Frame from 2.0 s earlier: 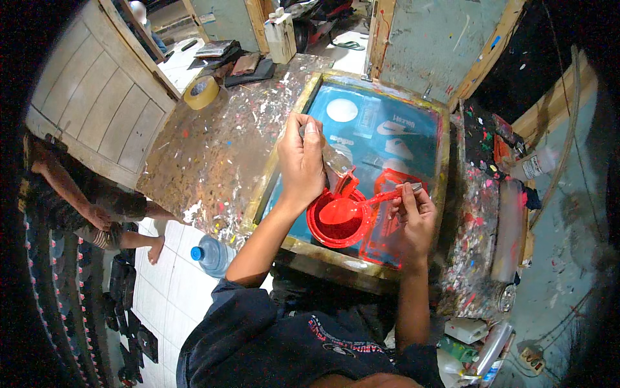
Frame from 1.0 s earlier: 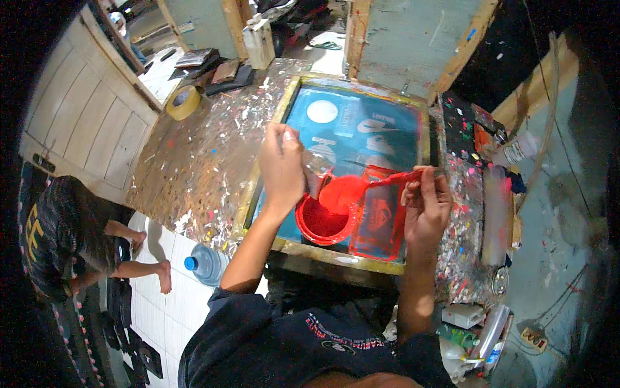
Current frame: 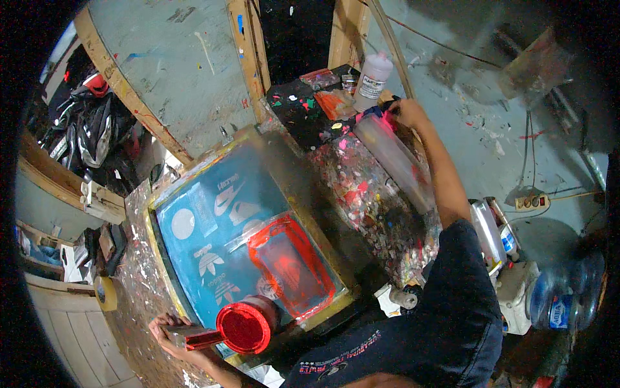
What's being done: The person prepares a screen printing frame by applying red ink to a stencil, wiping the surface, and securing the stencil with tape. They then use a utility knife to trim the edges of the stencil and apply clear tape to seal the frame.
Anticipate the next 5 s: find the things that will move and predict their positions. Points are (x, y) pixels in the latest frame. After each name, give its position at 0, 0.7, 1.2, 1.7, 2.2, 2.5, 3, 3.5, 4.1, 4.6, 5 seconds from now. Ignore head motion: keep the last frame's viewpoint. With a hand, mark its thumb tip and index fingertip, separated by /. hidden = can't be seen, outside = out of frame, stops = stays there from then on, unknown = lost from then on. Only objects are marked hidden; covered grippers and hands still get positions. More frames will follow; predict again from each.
wooden squeegee: (192, 337) (194, 334) (197, 328) (186, 314) (180, 324) (171, 326) (178, 319) (196, 301) (202, 314) (190, 307) (191, 314)
pink rag: (388, 118) (375, 107) (193, 342) (186, 344) (208, 338) (231, 324) (229, 308) (209, 309) (196, 305) (217, 315) (214, 297)
left hand: (153, 327)/(162, 324) (154, 323)/(162, 318) (158, 314)/(169, 311) (158, 302)/(171, 300) (144, 310)/(157, 305) (136, 313)/(146, 308) (140, 306)/(151, 301) (149, 293)/(166, 291) (171, 306)/(170, 304) (158, 305)/(163, 306) (160, 313)/(163, 314)
right hand: (395, 116)/(392, 110) (383, 96)/(380, 91) (196, 340)/(181, 336) (200, 346)/(179, 347) (230, 345)/(201, 344) (245, 328)/(220, 318) (244, 304)/(223, 306) (211, 318)/(192, 303) (199, 305)/(178, 304) (229, 316)/(204, 319) (211, 302)/(196, 295)

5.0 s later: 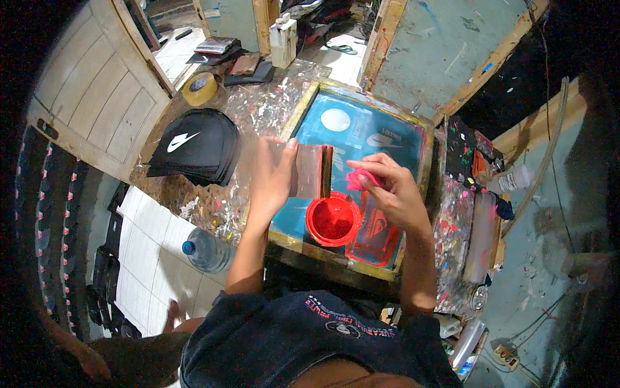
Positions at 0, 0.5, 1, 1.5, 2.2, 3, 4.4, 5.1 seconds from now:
wooden squeegee: (311, 171) (314, 175) (314, 167) (313, 176) (281, 183) (287, 178) (256, 185) (251, 202)
pink rag: (361, 179) (341, 158) (335, 185) (334, 160) (338, 181) (302, 230) hidden (494, 210)
dark blue rag: (504, 209) (504, 209) (504, 209) (504, 209) (504, 209) hidden (508, 217) (440, 250)
left hand: (293, 142)/(281, 146) (300, 146)/(286, 149) (290, 138)/(280, 142) (290, 148)/(284, 153) (270, 145)/(289, 154) (292, 139)/(304, 153) (257, 141)/(268, 151) (253, 151)/(263, 164)
right hand: (359, 180)/(351, 165) (343, 163)/(341, 150) (335, 193)/(333, 178) (339, 178)/(333, 159) (338, 193)/(337, 176) (314, 235)/(309, 218) (519, 211)/(515, 215) (437, 253)/(442, 254)

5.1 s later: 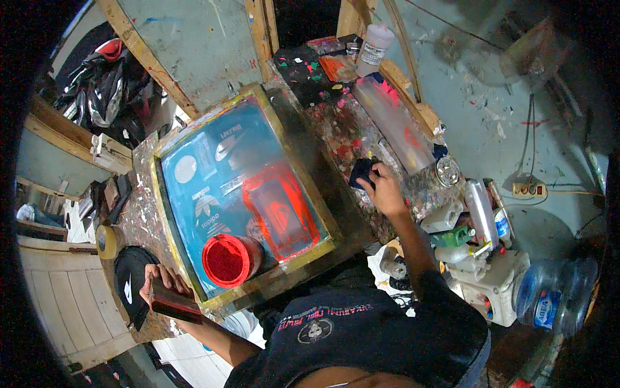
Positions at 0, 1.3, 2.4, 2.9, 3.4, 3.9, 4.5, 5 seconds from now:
wooden squeegee: (174, 302) (173, 292) (243, 260) (363, 179) (358, 103) (352, 56) hidden hidden
red ink container: (231, 260) (231, 260) (231, 260) (208, 244) (283, 58) (303, 49) (285, 56) (285, 56)
dark blue rag: (362, 174) (400, 61) (387, 75) stops
left hand: (144, 272)/(155, 275) (142, 268)/(152, 267) (205, 252)/(195, 223) (224, 265)/(176, 214) (287, 69)/(275, 55) (318, 61)/(292, 34) (200, 212)/(173, 202) (201, 263)/(178, 260)
right hand: (365, 177)/(370, 173) (409, 64)/(413, 64) (281, 244)/(273, 231) (384, 191)/(383, 183) (374, 165)/(376, 170) (362, 58)/(372, 66) (322, 78)/(332, 68) (414, 176)/(363, 168)

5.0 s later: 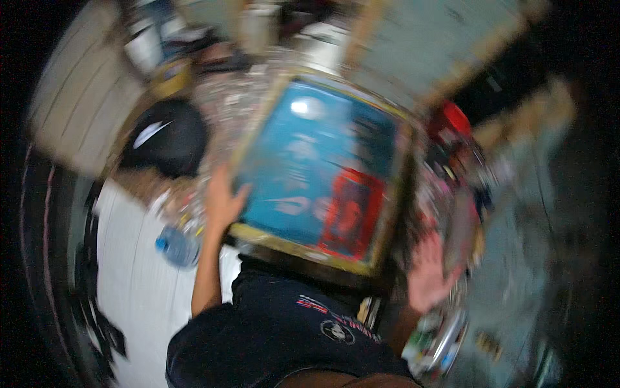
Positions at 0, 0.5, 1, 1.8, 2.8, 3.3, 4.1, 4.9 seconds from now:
dark blue rag: (483, 191) (483, 191) (480, 190) (474, 175) (388, 216) (363, 202) (356, 200) (356, 204)
left hand: (248, 185)/(228, 163) (240, 186)/(223, 163) (231, 182)/(216, 163) (223, 191)/(207, 174) (379, 222)/(389, 202) (354, 186)/(359, 177) (350, 200)/(358, 188) (346, 208)/(363, 187)
right hand: (462, 266)/(437, 236) (456, 263)/(428, 230) (481, 201)/(483, 198) (476, 176)/(479, 175) (396, 219)/(399, 205) (374, 212)/(379, 199) (439, 247)/(385, 195) (449, 256)/(399, 188)

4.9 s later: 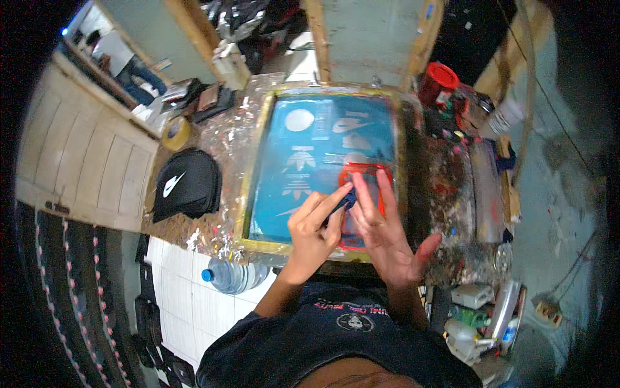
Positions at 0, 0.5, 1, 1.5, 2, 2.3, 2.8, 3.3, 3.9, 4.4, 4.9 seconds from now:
dark blue rag: (346, 201) (344, 208) (361, 227) (322, 198) (356, 214) (378, 213) (391, 202) (414, 213) (447, 247) (466, 215) (447, 204)
red-stained clear tape: (366, 184) (366, 184) (366, 184) (366, 184) (366, 184) (366, 184) (366, 184) (366, 184) (366, 184) (366, 184) (366, 209)
left hand: (339, 206)/(347, 183) (347, 207)/(353, 186) (361, 232)/(356, 223) (316, 187)/(317, 197) (354, 208)/(355, 193) (383, 215)/(388, 198) (393, 196)/(399, 184) (403, 213)/(412, 199) (431, 237)/(454, 227) (362, 245)/(362, 208) (305, 225)/(287, 202)
right hand: (450, 237)/(385, 174) (436, 233)/(375, 188) (385, 250)/(385, 193) (338, 299)/(342, 228) (347, 286)/(355, 232) (348, 288)/(353, 241) (500, 250)/(463, 187) (486, 228)/(452, 176) (442, 246)/(429, 201) (461, 213)/(471, 203) (335, 162)/(348, 156)

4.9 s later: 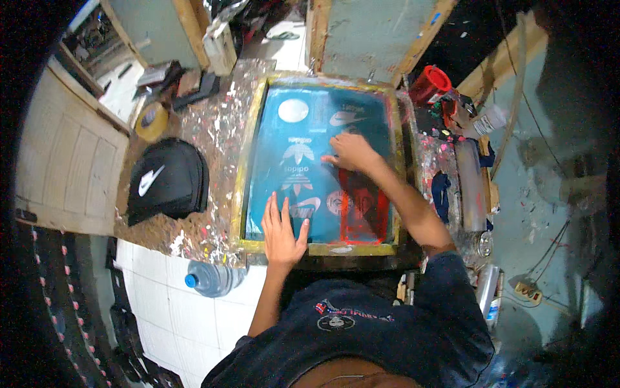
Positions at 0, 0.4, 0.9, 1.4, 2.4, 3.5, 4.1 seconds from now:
red-stained clear tape: (363, 202) (353, 201) (349, 204) (365, 204) (416, 247) (201, 347) (218, 306)
left hand: (305, 221)/(284, 198) (304, 221)/(283, 201) (299, 220)/(282, 201) (294, 222)/(280, 205) (296, 222)/(284, 205) (193, 359)/(169, 344) (212, 298)/(212, 298)
right hand: (327, 154)/(339, 148) (358, 165)/(351, 158) (383, 184)/(374, 177) (389, 207)/(389, 201) (443, 289)/(450, 282) (202, 352)/(174, 351) (263, 264)/(255, 250)

